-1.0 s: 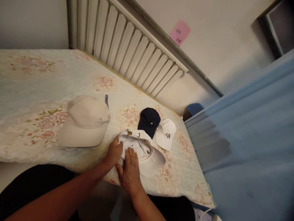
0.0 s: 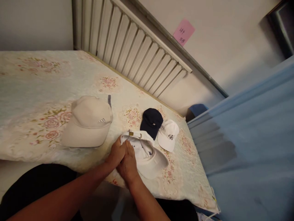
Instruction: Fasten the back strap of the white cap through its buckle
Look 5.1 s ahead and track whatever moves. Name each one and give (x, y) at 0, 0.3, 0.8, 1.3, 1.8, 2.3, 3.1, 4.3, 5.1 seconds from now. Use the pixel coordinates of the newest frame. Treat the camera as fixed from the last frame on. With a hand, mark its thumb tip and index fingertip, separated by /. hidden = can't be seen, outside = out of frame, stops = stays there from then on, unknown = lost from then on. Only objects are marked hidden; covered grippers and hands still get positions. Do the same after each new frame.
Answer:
left hand: (127, 141)/(128, 136) (127, 140)/(128, 137) (124, 142)/(126, 133) (125, 143)/(126, 133) (129, 144)/(127, 131) (131, 142)/(133, 139) (132, 143)/(134, 141) (130, 138)/(130, 138) (128, 141)/(134, 136)
right hand: (119, 158)/(125, 142) (120, 154)/(124, 139) (131, 142)/(131, 136) (136, 138)/(136, 134) (141, 134)/(143, 135) (137, 137)/(138, 138) (141, 137)/(139, 139) (138, 140)/(137, 143) (137, 143)/(135, 148)

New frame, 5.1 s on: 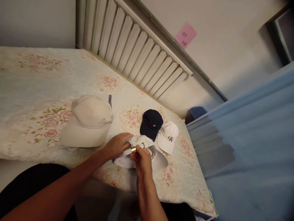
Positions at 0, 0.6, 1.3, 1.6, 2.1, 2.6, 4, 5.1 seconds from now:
white cap with brass buckle: (142, 154) (142, 155) (142, 154) (141, 155) (141, 154) (144, 152) (143, 145) (142, 145)
left hand: (129, 142)/(134, 137) (132, 144)/(135, 144) unknown
right hand: (137, 145)/(136, 149) (135, 145)/(131, 151) (146, 144)/(140, 149) (155, 141)/(148, 143) (149, 143)/(150, 142) (156, 144)/(157, 140) (150, 144)/(151, 138) (150, 144)/(150, 140)

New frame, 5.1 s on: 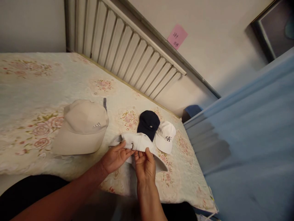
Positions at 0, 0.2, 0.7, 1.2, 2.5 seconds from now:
white cap with brass buckle: (139, 147) (139, 147) (137, 146) (136, 147) (150, 156)
left hand: (128, 141)/(131, 138) (129, 143)/(132, 142) (131, 147)/(133, 145) (132, 147)/(134, 147) (139, 156)/(142, 149)
right hand: (147, 147)/(147, 142) (146, 147)/(146, 142) (144, 147)/(143, 143) (144, 148)/(142, 142) (159, 161)/(156, 153)

